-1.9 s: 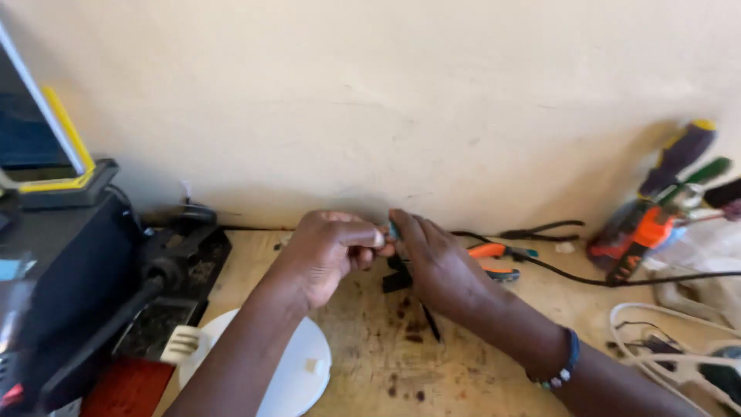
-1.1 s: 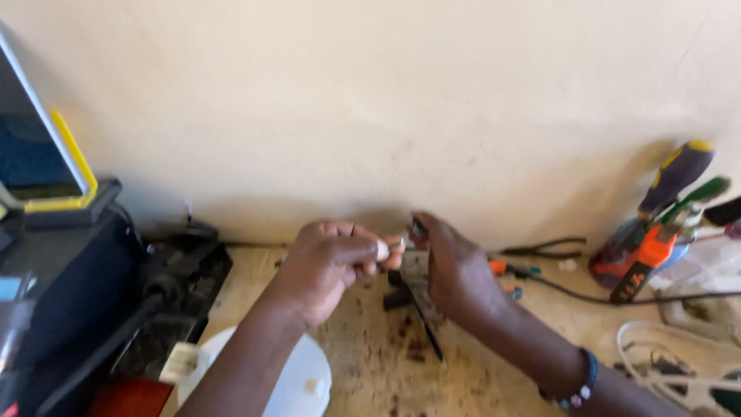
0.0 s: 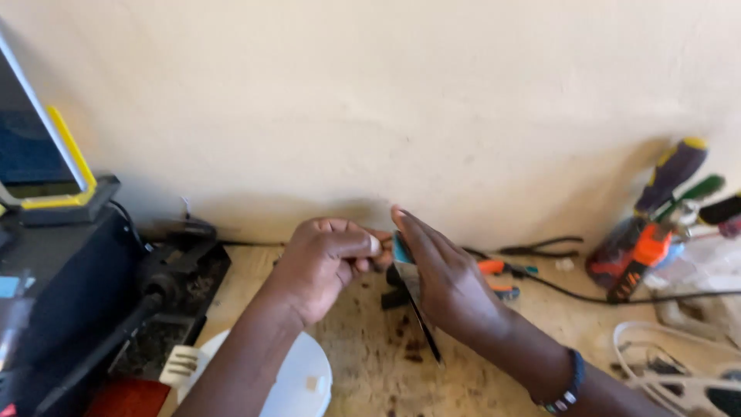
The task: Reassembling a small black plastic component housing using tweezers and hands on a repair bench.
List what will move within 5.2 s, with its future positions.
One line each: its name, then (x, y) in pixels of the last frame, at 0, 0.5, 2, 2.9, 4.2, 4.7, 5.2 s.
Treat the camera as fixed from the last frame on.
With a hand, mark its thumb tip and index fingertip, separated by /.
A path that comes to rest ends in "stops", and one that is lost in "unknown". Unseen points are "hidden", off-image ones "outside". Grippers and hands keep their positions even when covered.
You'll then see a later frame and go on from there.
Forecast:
teal-backed sandpaper piece: (401, 250) (409, 234) (488, 315) (488, 315) (422, 203) (404, 206) (399, 215)
black plastic component housing: (395, 299) (395, 299) (395, 299) (387, 217) (377, 213) (366, 212) (366, 212)
small metal contact strip: (386, 242) (391, 240) hidden hidden (445, 302) stops
left hand: (377, 247)/(385, 249) (382, 247)/(382, 247) (403, 277)/(388, 278) (373, 242)/(380, 193) (380, 242)/(364, 208) (384, 240)/(365, 192) (386, 238)/(369, 193)
right hand: (436, 257)/(402, 215) (425, 244)/(404, 209) (426, 259)/(421, 267) (462, 281)/(456, 280) (416, 222)/(403, 208) (397, 221)/(391, 208) (399, 223)/(387, 212)

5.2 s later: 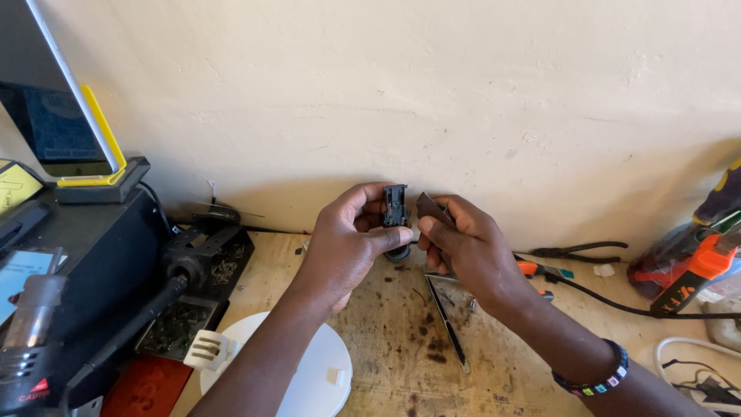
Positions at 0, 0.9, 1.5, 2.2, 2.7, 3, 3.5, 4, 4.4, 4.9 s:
teal-backed sandpaper piece: (432, 212) (432, 217) (506, 241) (572, 342) stops
black plastic component housing: (395, 206) (401, 207) (383, 203) (371, 199) (378, 201) (378, 202) (378, 201) (379, 202) (380, 204) (384, 210)
orange-handled needle-nose pliers: (524, 272) (524, 272) (524, 272) (487, 278) (492, 281) (516, 281) (554, 264) stops
left hand: (414, 234)/(398, 187) (418, 236)/(401, 186) (391, 209)/(392, 185) (380, 200)/(378, 180) (385, 200)/(382, 184) (386, 200)/(389, 189) (385, 201)/(388, 189) (386, 201)/(389, 191) (387, 203)/(391, 193) (394, 205)/(392, 192)
right hand: (427, 219)/(414, 207) (423, 222)/(410, 217) (504, 258)/(510, 255) (496, 295)/(479, 262) (500, 296)/(476, 269) (544, 273)/(499, 274) (521, 270)/(485, 275) (442, 289)/(443, 298) (445, 296)/(448, 297) (428, 286)/(426, 287)

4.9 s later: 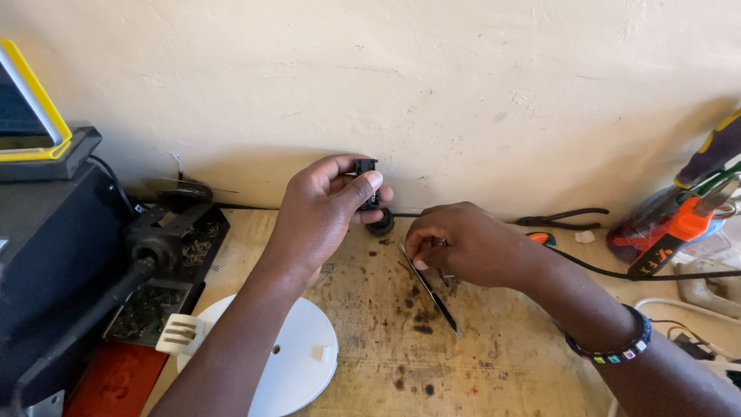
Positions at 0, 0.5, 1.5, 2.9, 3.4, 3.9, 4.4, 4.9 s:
black plastic component housing: (367, 181) (362, 175) (405, 209) (399, 205) stops
small metal contact strip: (457, 278) (457, 278) (457, 278) (457, 278) hidden hidden hidden (421, 202)
left hand: (377, 176)/(374, 163) (363, 159)/(366, 149) (409, 202)/(416, 190) (402, 221)/(401, 189) (401, 220)/(400, 191) (402, 224)/(401, 193) (400, 219)/(399, 189) (393, 201)/(405, 185)
right hand: (414, 259)/(411, 260) (431, 221)/(421, 226) (416, 294)/(414, 304) (437, 266)/(450, 271) (433, 273)/(446, 277) (442, 273)/(450, 277) (426, 236)/(419, 231) (427, 199)/(425, 189)

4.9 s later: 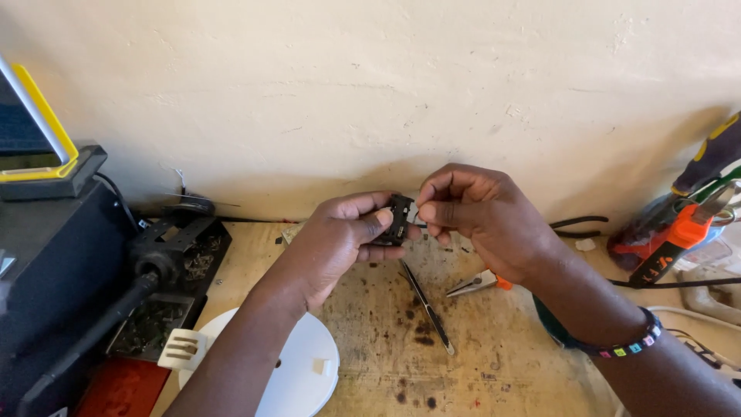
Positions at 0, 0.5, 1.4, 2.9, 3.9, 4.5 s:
black plastic component housing: (395, 220) (399, 235) (399, 250) (401, 213) (384, 191) (381, 190)
metal tweezers: (427, 306) (427, 306) (427, 306) (427, 306) (400, 278) (460, 211)
left hand: (388, 215)/(400, 198) (391, 219)/(412, 209) (400, 234)/(429, 224) (399, 216)/(404, 186) (380, 205)/(381, 171) (382, 198)/(381, 170)
right hand: (422, 212)/(420, 202) (415, 212)/(414, 206) (424, 234)/(417, 243) (437, 213)/(426, 204) (405, 292)/(427, 283) (457, 193)/(426, 185)

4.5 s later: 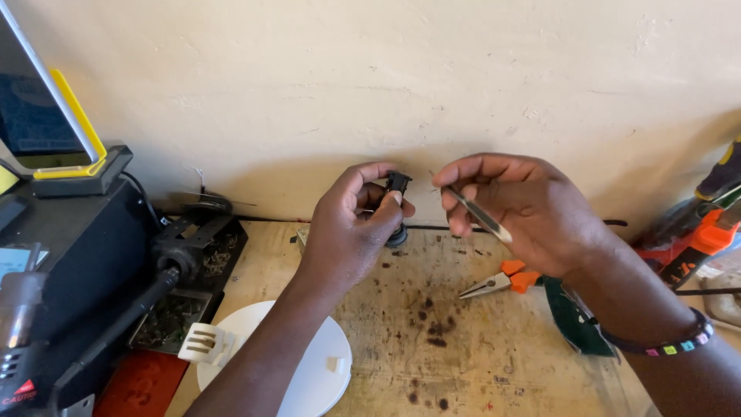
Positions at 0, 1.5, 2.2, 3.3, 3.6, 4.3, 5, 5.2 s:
black plastic component housing: (396, 189) (412, 204) (411, 210) (411, 204) (410, 202) (407, 211) stops
metal tweezers: (475, 211) (485, 169) (478, 175) (482, 173) (483, 177) (471, 187) (473, 183) (479, 176)
left hand: (397, 197)/(396, 169) (408, 204)/(416, 182) (407, 197)/(423, 189) (414, 214)/(420, 192) (412, 211)/(420, 192) (411, 208)/(432, 209) (411, 215)/(430, 209) (409, 207)/(428, 207)
right hand: (472, 192)/(441, 185) (446, 184)/(439, 184) (440, 190)/(430, 198) (441, 189)/(433, 189) (441, 191)/(431, 189) (430, 198)/(421, 203) (433, 197)/(424, 203) (439, 191)/(426, 191)

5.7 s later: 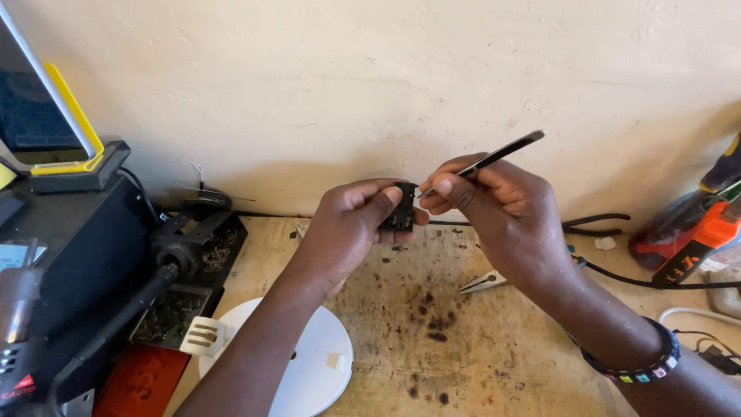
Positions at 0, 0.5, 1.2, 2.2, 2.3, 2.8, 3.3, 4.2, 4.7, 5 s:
teal-backed sandpaper piece: hidden hidden hidden (587, 343) (587, 337) (515, 305) (461, 271) (445, 238) (443, 225) (436, 226)
black plastic component housing: (401, 207) (403, 210) (403, 203) (400, 202) (400, 203) (397, 196) (387, 191) (387, 193) (405, 218) (404, 222)
metal tweezers: (482, 163) (467, 180) (482, 164) (413, 272) stops
left hand: (397, 190)/(420, 192) (401, 193)/(424, 195) (408, 205)/(414, 180) (394, 201)/(401, 191) (393, 201)/(400, 193) (392, 196)/(404, 188) (382, 183)/(396, 173) (386, 189)/(396, 184) (405, 211)/(410, 202) (407, 210)/(413, 206)
right hand: (443, 181)/(428, 186) (432, 196)/(419, 200) (448, 180)/(436, 187) (565, 274)/(557, 270) (537, 280)/(547, 262) (484, 264)/(485, 272) (449, 297)/(434, 249) (456, 241)/(437, 236) (443, 223)/(436, 205) (436, 224)/(426, 210)

